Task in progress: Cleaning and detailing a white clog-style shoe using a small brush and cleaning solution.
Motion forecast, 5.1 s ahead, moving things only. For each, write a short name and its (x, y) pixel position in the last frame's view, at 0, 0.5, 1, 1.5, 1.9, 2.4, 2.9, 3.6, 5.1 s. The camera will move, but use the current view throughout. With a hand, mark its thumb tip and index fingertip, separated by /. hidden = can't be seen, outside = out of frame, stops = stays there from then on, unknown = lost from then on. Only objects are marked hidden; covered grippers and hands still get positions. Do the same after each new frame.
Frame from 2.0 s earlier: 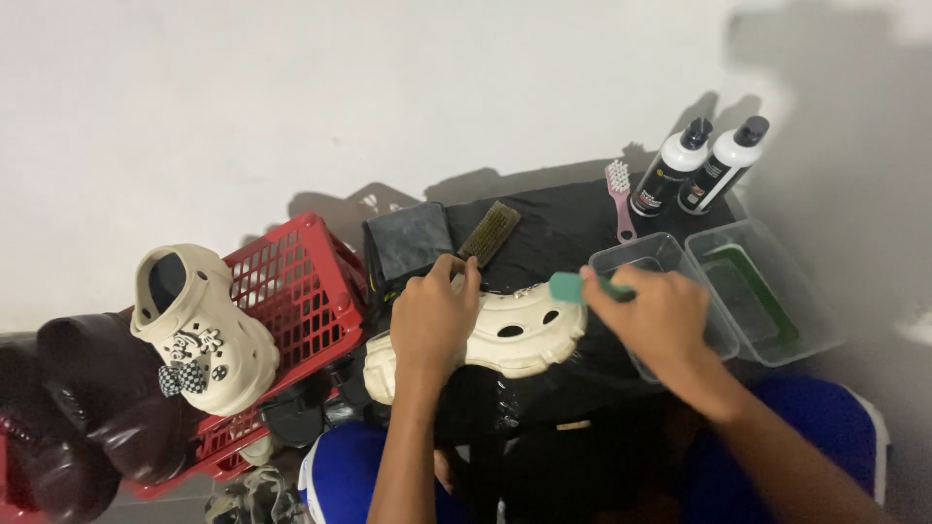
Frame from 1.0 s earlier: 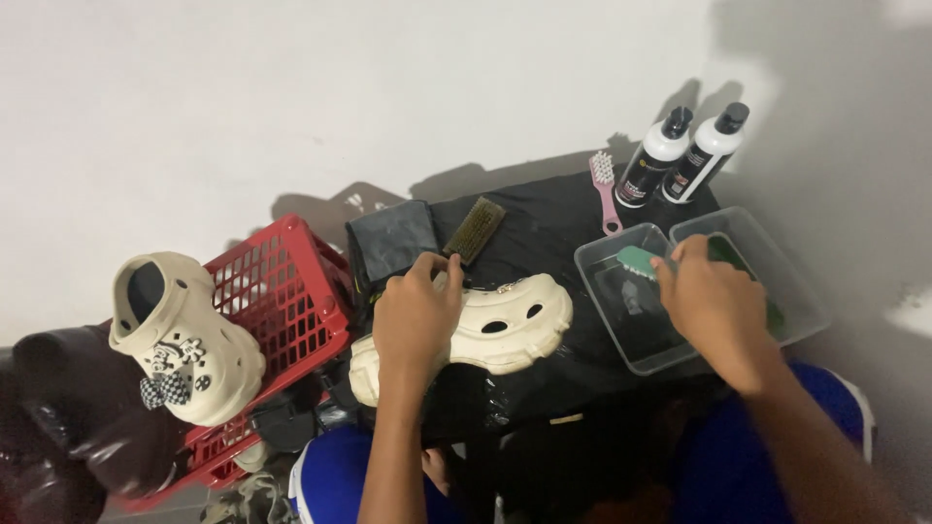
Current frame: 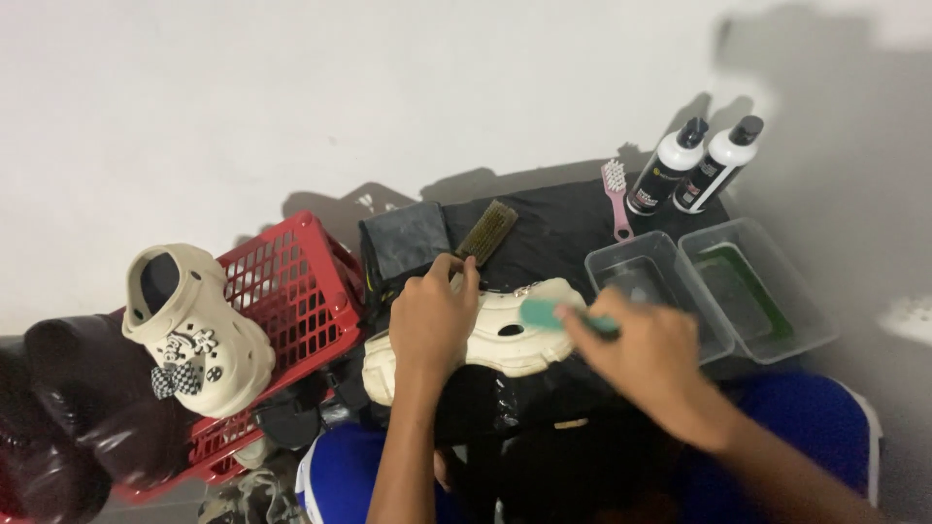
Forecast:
green scrub brush: (561, 316) (588, 292) (560, 311) (572, 302) (559, 318) (584, 297) (578, 298) (590, 293) (589, 296)
right hand: (564, 317)/(603, 330) (597, 284)/(633, 315) (564, 302)/(600, 316) (581, 289)/(611, 309) (566, 304)/(597, 319) (596, 274)/(628, 312) (586, 283)/(614, 307) (601, 268)/(634, 306) (599, 276)/(622, 303)

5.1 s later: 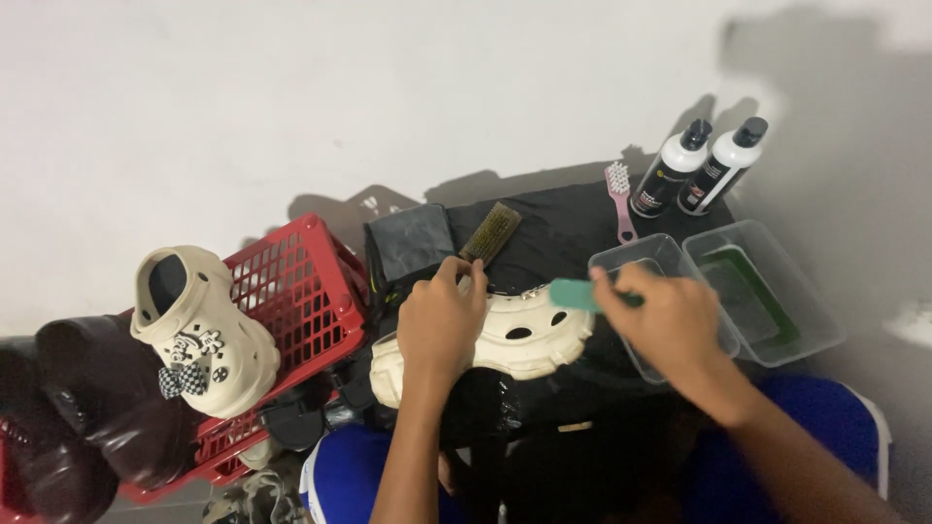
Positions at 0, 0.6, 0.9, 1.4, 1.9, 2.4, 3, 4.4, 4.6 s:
green scrub brush: (591, 295) (576, 329) (608, 304) (579, 341) (601, 312) (617, 288) (601, 298) (585, 345) (613, 312)
right hand: (600, 275)/(624, 302) (584, 308)/(611, 329) (615, 284)/(648, 309) (593, 306)/(626, 340) (611, 282)/(640, 306) (637, 259)/(664, 294) (610, 268)/(640, 300) (595, 302)/(623, 333) (624, 279)/(651, 312)

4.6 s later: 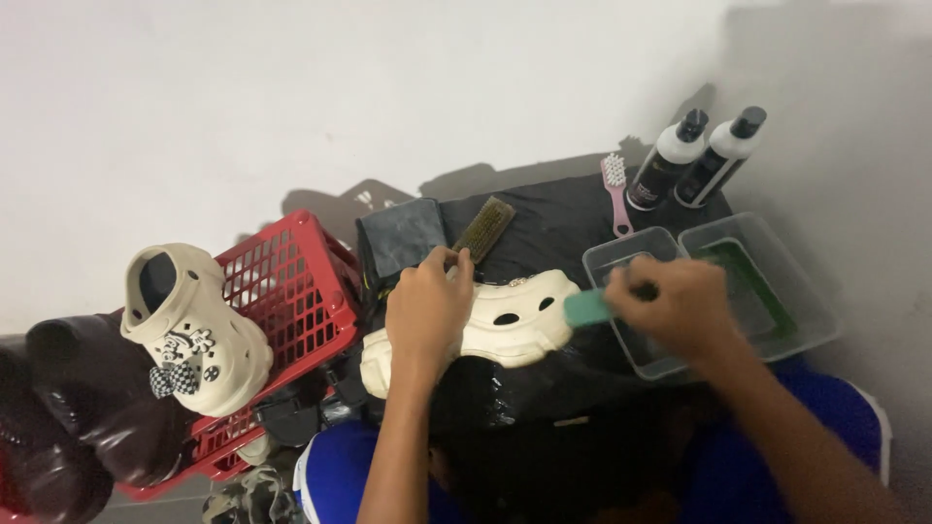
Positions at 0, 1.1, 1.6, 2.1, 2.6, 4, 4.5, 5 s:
cream white clog: (481, 326) (479, 327) (477, 325) (488, 308) (487, 308) (489, 312) (484, 315) (474, 313)
green scrub brush: (604, 304) (579, 314) (595, 285) (607, 262) (595, 270) (573, 288) (587, 276) (570, 287)
left hand: (457, 258)/(452, 270) (456, 260)/(450, 269) (470, 286)/(465, 262) (464, 264)/(459, 268) (459, 263)/(457, 267) (465, 267)/(459, 268) (458, 268)/(453, 270) (445, 268)/(441, 272)
right hand: (615, 271)/(642, 303) (591, 281)/(614, 310) (610, 254)/(639, 295) (614, 245)/(650, 277) (593, 257)/(637, 285) (575, 281)/(613, 296) (587, 256)/(621, 285) (570, 279)/(605, 294)

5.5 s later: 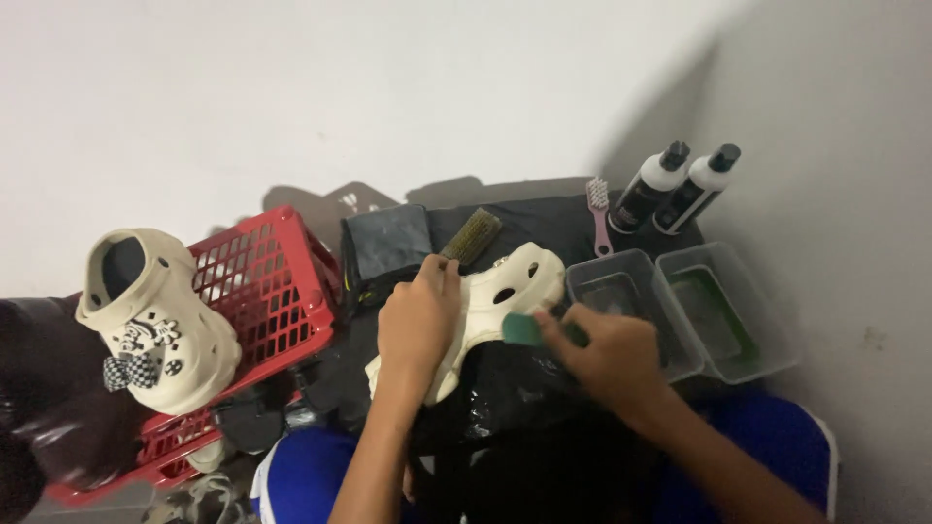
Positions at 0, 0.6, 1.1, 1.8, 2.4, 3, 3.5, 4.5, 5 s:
cream white clog: (473, 314) (471, 317) (478, 311) (478, 315) (484, 317) (491, 340) (490, 313) stops
green scrub brush: (540, 332) (571, 293) (583, 275) (582, 278) (564, 307) (581, 291) (586, 269) (529, 323) (538, 304)
left hand: (447, 268)/(443, 272) (451, 270)/(444, 273) (460, 265)/(450, 267) (456, 267)/(450, 272) (461, 267)/(455, 273) (489, 296)/(490, 282) (476, 264)/(476, 256) (485, 264)/(467, 256) (481, 266)/(463, 255)
right hand: (556, 336)/(561, 324) (575, 284)/(599, 310) (593, 268)/(618, 289) (595, 263)/(610, 296) (572, 300)/(602, 326) (588, 281)/(616, 309) (587, 275)/(604, 269) (531, 338)/(542, 324) (541, 316)/(553, 304)

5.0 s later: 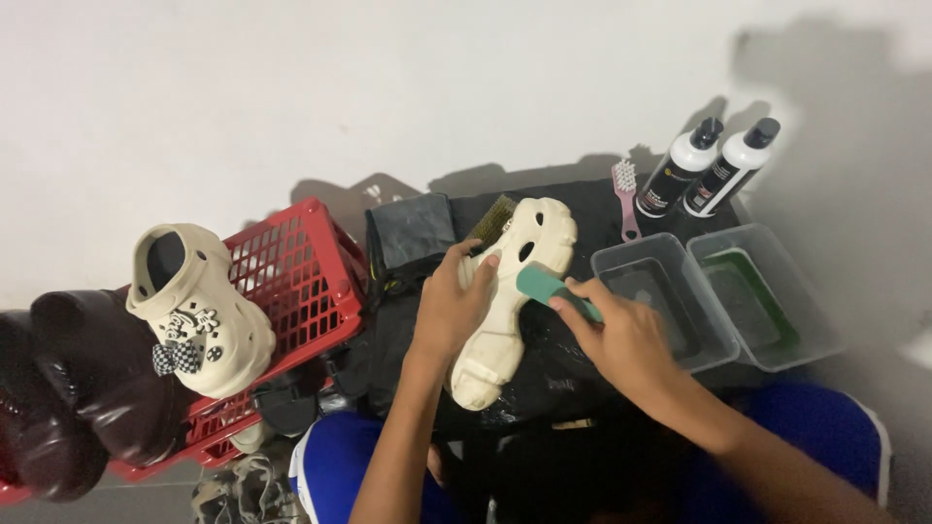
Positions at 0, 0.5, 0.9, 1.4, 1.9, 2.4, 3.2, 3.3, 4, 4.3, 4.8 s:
green scrub brush: (556, 293) (540, 333) (551, 330) (658, 276) (665, 277) (666, 274) (567, 300) (547, 340) (551, 338) (542, 340) (580, 284)
right hand: (560, 305)/(573, 292) (545, 346)/(550, 333) (551, 339)/(560, 329) (634, 302)/(663, 274) (671, 293)/(676, 279) (670, 287)/(673, 281) (572, 313)/(576, 301) (552, 353)/(549, 341) (558, 346)/(560, 339) (545, 355)/(551, 344) (581, 299)/(592, 287)

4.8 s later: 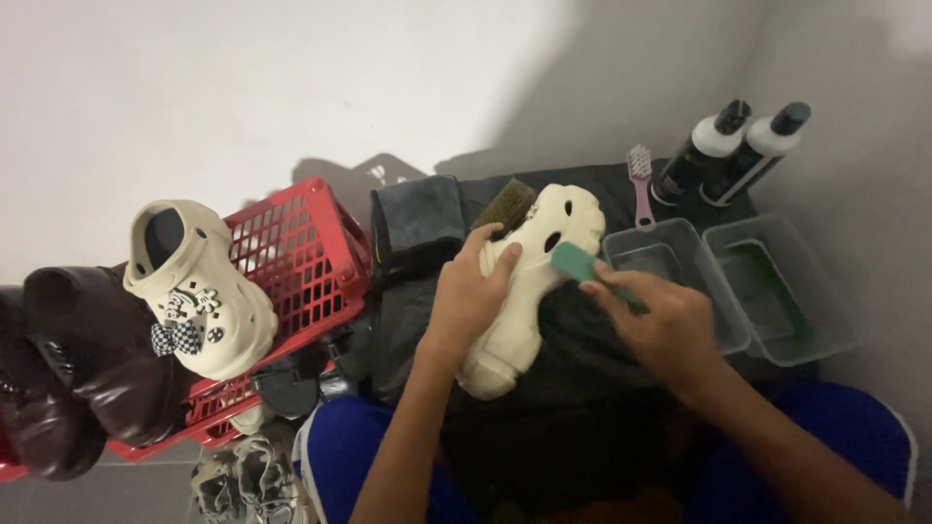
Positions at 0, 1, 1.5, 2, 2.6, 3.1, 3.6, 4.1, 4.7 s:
green scrub brush: (591, 272) (550, 314) (571, 282) (544, 317) (563, 284) (545, 319) (557, 330) (571, 304) (559, 325)
left hand: (521, 248)/(499, 230) (517, 245)/(503, 231) (513, 244)/(504, 228) (494, 232)/(506, 231) (489, 236)/(509, 227) (487, 238)/(510, 231) (495, 240)/(516, 234) (505, 249)/(511, 233) (510, 249)/(511, 233)
right hand: (592, 287)/(604, 275) (558, 331)/(559, 318) (572, 298)/(576, 285) (550, 336)/(551, 323) (564, 304)/(566, 290) (550, 336)/(548, 323) (561, 348)/(561, 333) (576, 319)/(575, 301) (564, 341)/(564, 326)

